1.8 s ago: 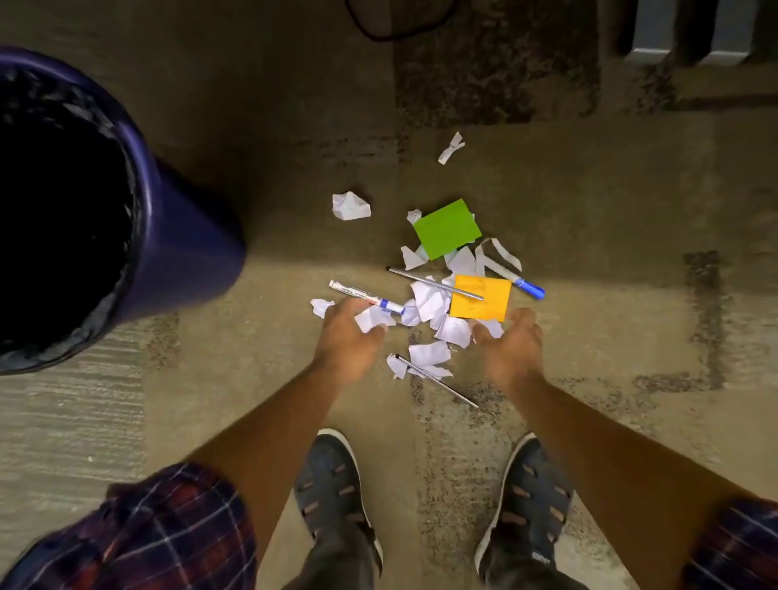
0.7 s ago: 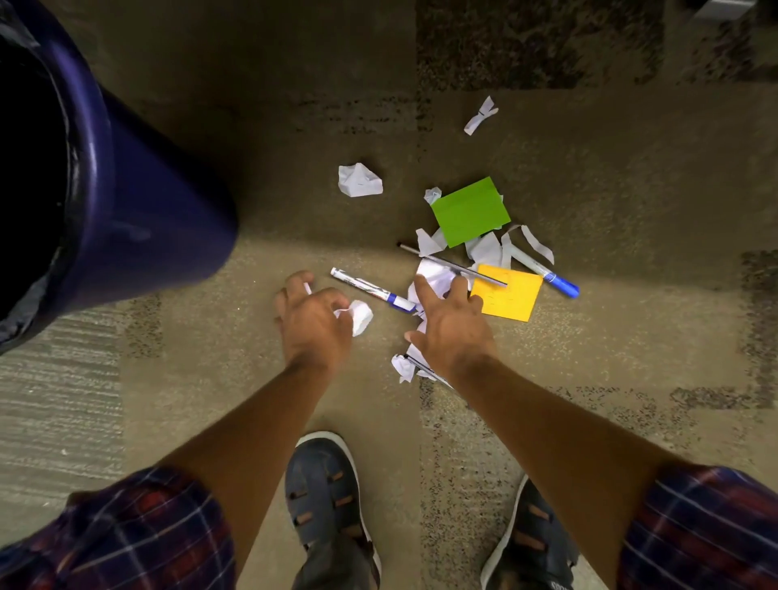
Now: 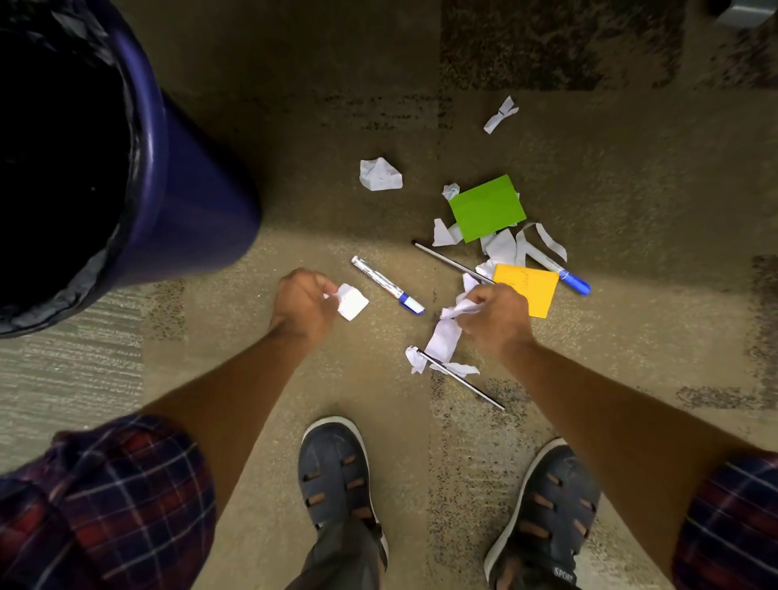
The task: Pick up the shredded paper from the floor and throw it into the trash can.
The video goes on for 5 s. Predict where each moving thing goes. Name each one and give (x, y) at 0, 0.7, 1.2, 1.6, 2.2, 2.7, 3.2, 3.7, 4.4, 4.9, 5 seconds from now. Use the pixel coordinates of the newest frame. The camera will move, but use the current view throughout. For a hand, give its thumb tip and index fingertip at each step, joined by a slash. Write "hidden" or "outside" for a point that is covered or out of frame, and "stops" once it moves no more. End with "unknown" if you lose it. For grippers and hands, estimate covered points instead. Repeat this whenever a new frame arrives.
white paper scraps: (350, 300) (351, 296) (341, 325) (243, 221) (147, 230) (134, 180) (134, 180) hidden hidden hidden hidden
bunch of white paper scraps: (464, 303) (476, 287) (445, 285) (231, 175) outside outside hidden hidden hidden hidden hidden
small white paper scrap: (416, 359) (416, 359) (416, 359) (416, 359) (416, 359) (416, 359) (416, 359) (418, 361) (390, 370) (385, 374) (384, 374)
left hand: (331, 299)/(333, 298) (337, 298)/(331, 287) (312, 325)/(318, 323) (93, 213)/(92, 203) outside (57, 215)/(30, 180) (399, 368)/(393, 344) (424, 372)/(416, 341) (399, 372)/(389, 378) stops
right hand: (467, 318)/(462, 310) (461, 317)/(466, 305) (425, 319)/(433, 308) (206, 224)/(199, 190) outside (243, 196)/(244, 160) (478, 360)/(463, 317) (475, 377)/(436, 335) (463, 370)/(443, 340) (462, 370)/(457, 340) (462, 370)/(455, 340)

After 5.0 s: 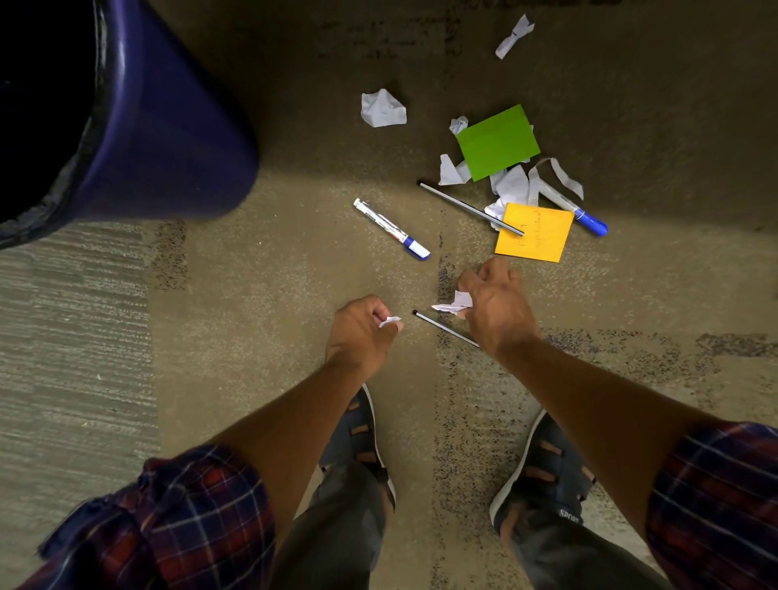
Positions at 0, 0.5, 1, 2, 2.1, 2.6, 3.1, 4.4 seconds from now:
small white paper scrap: (389, 321) (383, 325) (312, 269) outside outside outside hidden hidden
torn white paper pieces: (453, 303) (496, 289) (426, 186) outside outside outside hidden hidden
left hand: (399, 322)/(388, 326) (392, 326)/(380, 330) (313, 273)/(308, 277) outside outside outside outside (468, 178)/(445, 166)
right hand: (469, 317)/(462, 286) (501, 300)/(503, 287) (406, 210)/(425, 190) outside outside outside outside (488, 189)/(535, 176)

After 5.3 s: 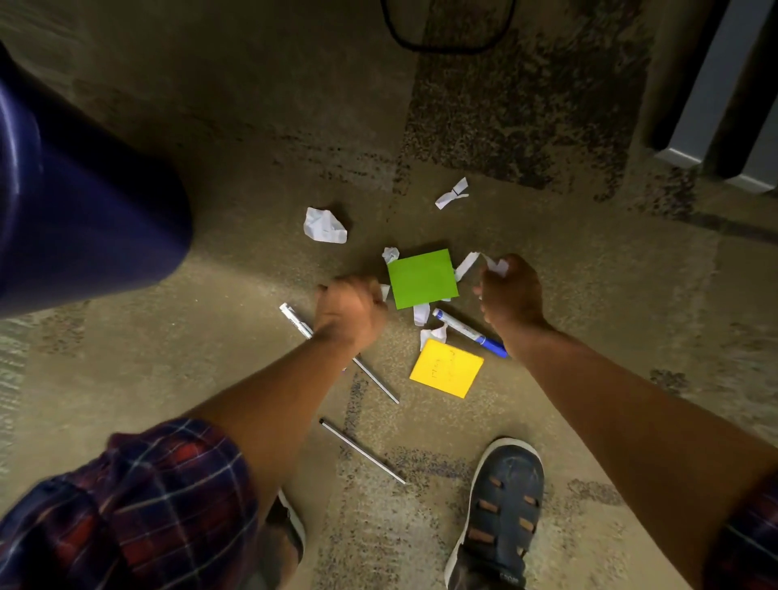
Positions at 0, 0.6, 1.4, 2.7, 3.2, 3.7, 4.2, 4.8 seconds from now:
green sticky note pad: (423, 279) (423, 279) (423, 279) (423, 279) (423, 279) (423, 279) (422, 279) (503, 252)
crumpled white paper: (325, 226) (330, 229) (332, 228) outside hidden hidden hidden hidden
white paper strips: (486, 264) (449, 209) (447, 220) outside hidden hidden hidden hidden
left hand: (374, 296)/(371, 296) (327, 228)/(329, 225) (321, 222)/(329, 237) outside outside (294, 260)/(285, 252) (398, 307)/(397, 294) (404, 262)/(415, 236)
right hand: (482, 270)/(480, 274) (445, 214)/(453, 187) (450, 223)/(448, 214) outside (100, 143)/(58, 131) (496, 290)/(497, 281) (447, 300)/(455, 301) (527, 270)/(536, 274)

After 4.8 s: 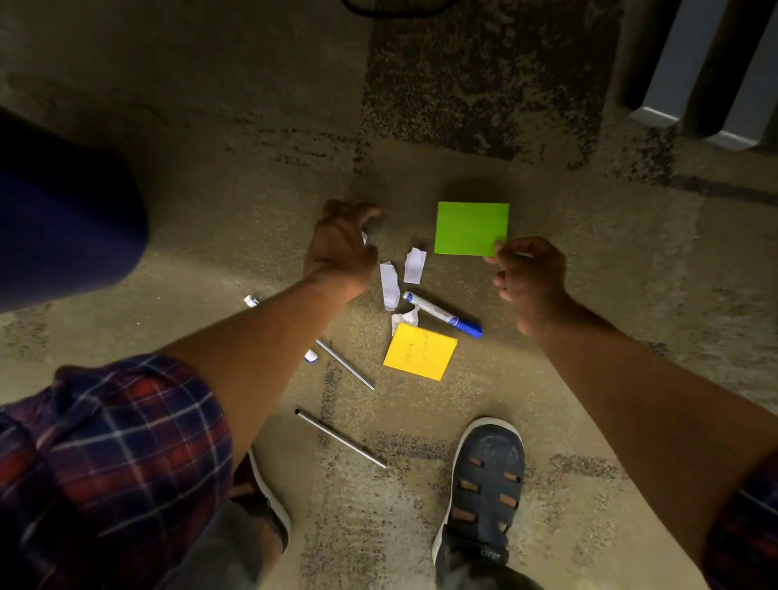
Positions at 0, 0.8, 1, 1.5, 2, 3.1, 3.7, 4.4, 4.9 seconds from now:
yellow sticky note pad: (421, 352) (421, 352) (421, 352) (421, 352) (421, 352) (425, 378) (433, 376) stops
white paper wad and strip: (365, 237) (389, 285) (390, 291) (382, 305) (388, 302) (393, 364) (388, 344) (297, 356) (190, 303)
white paper scraps: (415, 265) (414, 263) (416, 273) (405, 321) (432, 319) (406, 351) (410, 322) (375, 350) (241, 267)
left hand: (367, 246)/(377, 218) (386, 277)/(395, 253) (388, 277)/(391, 266) (376, 292)/(385, 292) (380, 301)/(395, 269) (388, 383)/(389, 376) (375, 356)/(364, 350) (288, 361)/(274, 358) (168, 315)/(163, 298)
right hand: (496, 246)/(504, 250) (412, 271)/(422, 249) (418, 267)/(426, 262) (415, 320)/(408, 310) (440, 320)/(444, 318) (411, 360)/(417, 362) (412, 338)/(424, 334) (384, 348)/(388, 354) (233, 286)/(251, 280)

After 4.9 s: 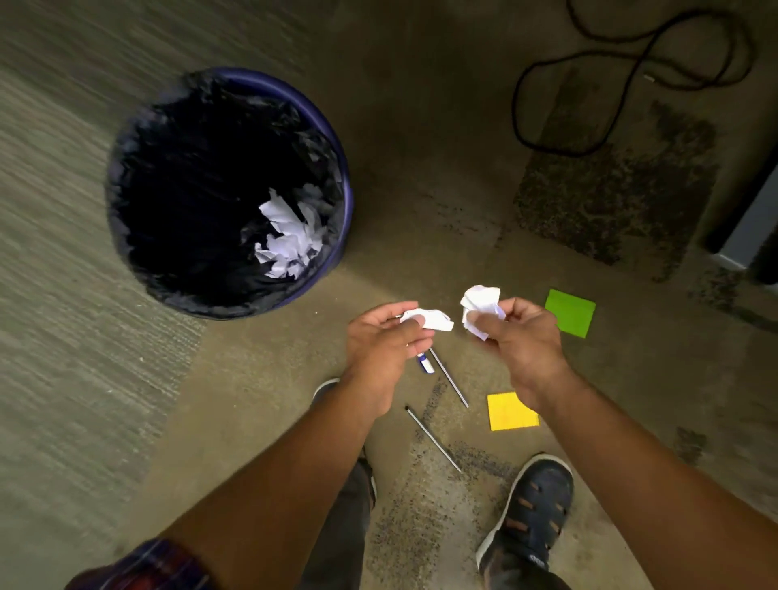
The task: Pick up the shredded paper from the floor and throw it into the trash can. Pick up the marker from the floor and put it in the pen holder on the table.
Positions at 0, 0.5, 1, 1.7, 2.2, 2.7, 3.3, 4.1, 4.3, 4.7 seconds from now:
white marker with blue band: (424, 362) (424, 362) (424, 362) (424, 362) (424, 362) (412, 347) (466, 346) hidden hidden hidden
marker with blue cap: (543, 358) (543, 358) (543, 358) (543, 358) (536, 364) (534, 362) (559, 324) hidden hidden hidden
white paper wad and strip: (428, 319) (253, 238) (258, 231) hidden hidden hidden hidden hidden hidden hidden
white paper scraps: (481, 309) (297, 206) (281, 224) hidden hidden hidden hidden hidden hidden hidden
left hand: (422, 323)/(417, 312) (236, 240)/(241, 234) (226, 225)/(232, 212) (436, 312)/(436, 300) (435, 343)/(434, 327) (418, 331)/(392, 335) (465, 325)/(451, 329) unknown
right hand: (467, 317)/(489, 318) (285, 223)/(298, 220) (333, 220)/(331, 215) (537, 333)/(536, 323) (543, 373)/(553, 367) (542, 374)/(548, 369) (556, 352)/(567, 358) unknown

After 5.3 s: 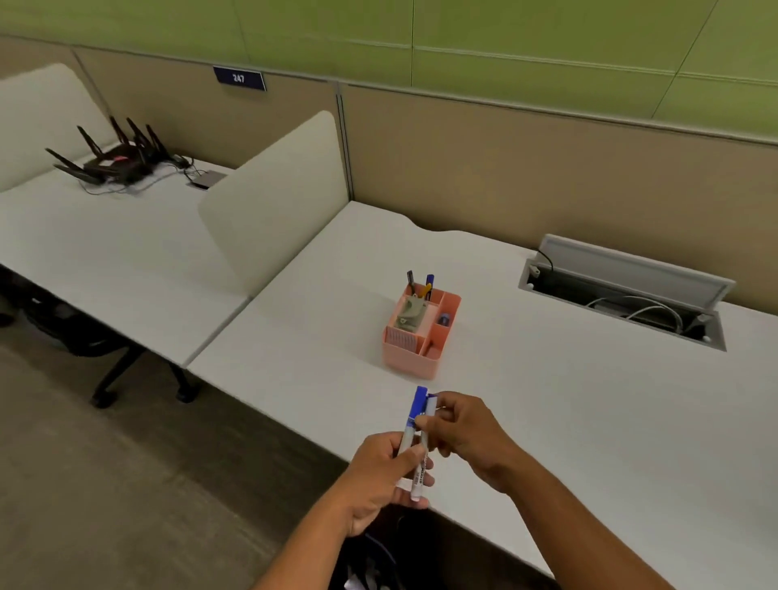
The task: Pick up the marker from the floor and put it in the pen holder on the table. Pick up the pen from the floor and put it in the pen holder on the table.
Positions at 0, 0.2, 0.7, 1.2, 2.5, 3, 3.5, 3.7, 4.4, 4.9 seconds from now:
white marker with blue band: (424, 448) (427, 377) (448, 272) (446, 265) (436, 288) (436, 288) (436, 288) (436, 288) hidden hidden
marker with blue cap: (411, 426) (420, 355) (440, 264) (437, 260) (431, 286) (431, 286) (431, 286) (431, 286) hidden hidden
left hand: (426, 437)/(433, 447) (430, 368)/(438, 380) (434, 264)/(439, 254) (439, 253)/(437, 250) (427, 302)/(417, 283) (438, 409)/(423, 364) (490, 583)/(482, 512) outside/(520, 580) outside outside
right hand: (418, 415)/(420, 416) (424, 347)/(425, 352) (438, 265)/(437, 266) (442, 257)/(441, 263) (458, 313)/(465, 306) (462, 423)/(495, 390) outside outside outside outside

